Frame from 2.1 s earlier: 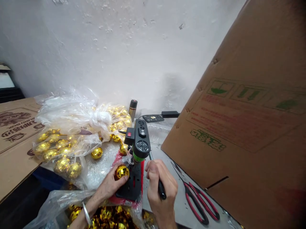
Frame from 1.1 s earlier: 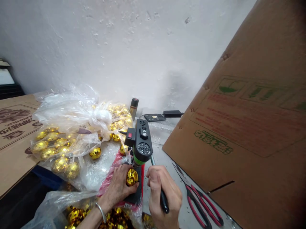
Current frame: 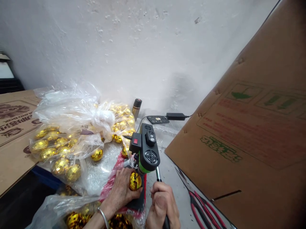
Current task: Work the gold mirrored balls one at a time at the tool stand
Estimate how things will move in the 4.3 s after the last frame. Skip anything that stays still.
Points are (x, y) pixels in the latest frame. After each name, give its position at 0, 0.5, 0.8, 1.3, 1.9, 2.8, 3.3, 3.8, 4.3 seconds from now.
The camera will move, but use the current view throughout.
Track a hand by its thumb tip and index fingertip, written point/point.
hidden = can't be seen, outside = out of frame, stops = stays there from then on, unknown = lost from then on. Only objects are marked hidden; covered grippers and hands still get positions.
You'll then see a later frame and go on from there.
gold mirrored ball: (135, 181) (135, 180) (136, 181) (135, 182) (118, 227) hidden hidden hidden hidden
gold mirrored ball: (97, 155) (97, 155) (97, 155) (97, 155) (97, 155) (126, 176) (132, 183) (137, 181) (136, 181)
drill press lever with black grip: (165, 219) (165, 220) (164, 221) (150, 212) (171, 213) (179, 206) (176, 212) (175, 218) (166, 220)
left hand: (138, 188)/(135, 177) (137, 187)/(136, 176) (138, 185)/(135, 175) (137, 185)/(135, 177) (109, 172)/(108, 159) (127, 174)/(124, 164) (131, 187)/(130, 172) (136, 187)/(135, 172) (136, 189)/(134, 177)
right hand: (161, 193)/(149, 204) (160, 194)/(149, 204) (160, 195)/(149, 203) (151, 200)/(142, 203) (161, 181)/(154, 195) (166, 173)/(161, 195) (164, 179)/(162, 201) (163, 183)/(156, 195) (161, 193)/(149, 204)

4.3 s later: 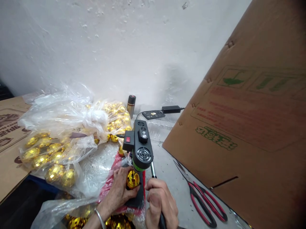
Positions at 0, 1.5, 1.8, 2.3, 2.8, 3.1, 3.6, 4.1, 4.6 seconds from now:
gold mirrored ball: (133, 179) (130, 181) (128, 181) (127, 185) outside hidden hidden hidden hidden
gold mirrored ball: (122, 151) (122, 151) (122, 151) (122, 151) (122, 151) (122, 150) (122, 184) (128, 178) (133, 179)
drill press lever with black grip: (161, 218) (160, 218) (156, 215) (169, 210) (167, 211) (167, 212) (174, 199) (173, 203) (172, 211)
left hand: (136, 186)/(133, 174) (136, 185)/(134, 170) (137, 184)/(135, 169) (137, 186)/(135, 169) (122, 157)/(124, 148) (127, 154)/(126, 147) (120, 176)/(123, 171) (131, 181)/(126, 168) (137, 185)/(134, 169)
right hand: (155, 191)/(145, 202) (155, 191)/(144, 202) (152, 192)/(143, 201) (155, 178)/(147, 190) (156, 179)/(148, 194) (156, 179)/(149, 197) (160, 167)/(157, 192) (158, 170)/(156, 195) (157, 177)/(153, 196)

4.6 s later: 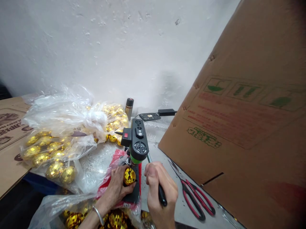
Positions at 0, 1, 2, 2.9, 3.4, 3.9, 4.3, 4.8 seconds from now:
gold mirrored ball: (130, 176) (129, 175) (129, 176) (126, 184) hidden hidden hidden hidden
gold mirrored ball: (120, 141) (120, 141) (120, 141) (120, 141) (120, 141) (114, 142) (113, 172) (126, 177)
drill press lever with black grip: (162, 194) (154, 200) (154, 201) (164, 190) (157, 197) (156, 200) stops
left hand: (134, 183)/(131, 168) (133, 185)/(131, 170) (133, 186)/(131, 171) (129, 196)/(129, 176) (121, 147)/(122, 142) (117, 141)/(116, 138) (116, 169)/(113, 162) (129, 182)/(129, 169)
right hand: (151, 168)/(146, 183) (149, 181)/(140, 194) (150, 182)/(142, 196) (152, 165)/(146, 182) (150, 171)/(143, 185) (149, 174)/(142, 190) (148, 175)/(142, 189) (147, 177)/(141, 189)

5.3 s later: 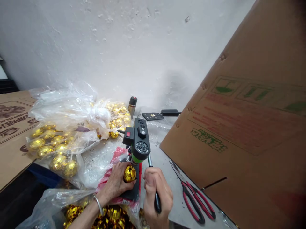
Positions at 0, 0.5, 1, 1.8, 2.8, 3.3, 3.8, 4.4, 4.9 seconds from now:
gold mirrored ball: hidden hidden hidden hidden hidden hidden (112, 145) (124, 171) (126, 175)
drill press lever with black grip: (157, 201) (155, 201) (155, 200) (149, 200) hidden hidden (155, 195) (164, 190) (163, 194)
left hand: (133, 180)/(131, 169) (132, 183)/(132, 172) (132, 184)/(132, 170) (133, 184)/(133, 170) (106, 168)/(106, 158) unknown
right hand: (150, 176)/(143, 189) (152, 180)/(141, 192) (151, 180)/(143, 193) (147, 184)/(139, 195) unknown

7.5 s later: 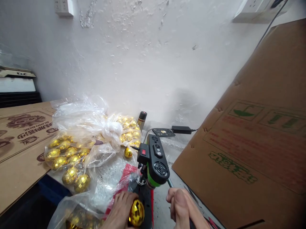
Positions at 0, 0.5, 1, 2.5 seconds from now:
gold mirrored ball: (128, 153) (126, 161) (124, 173) (143, 198)

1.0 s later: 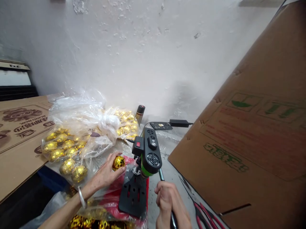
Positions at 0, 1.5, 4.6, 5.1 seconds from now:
gold mirrored ball: (119, 163) (138, 186) hidden hidden
drill press lever with black grip: (172, 219) (174, 225) hidden hidden
clear plastic bag of gold balls: (66, 150) (66, 150) (66, 150) (71, 146)
left hand: (123, 166)/(122, 155) (141, 197)/(137, 183) (89, 153)/(97, 145) (112, 143)/(114, 138)
right hand: (164, 186)/(156, 201) (163, 192)/(156, 207) unknown

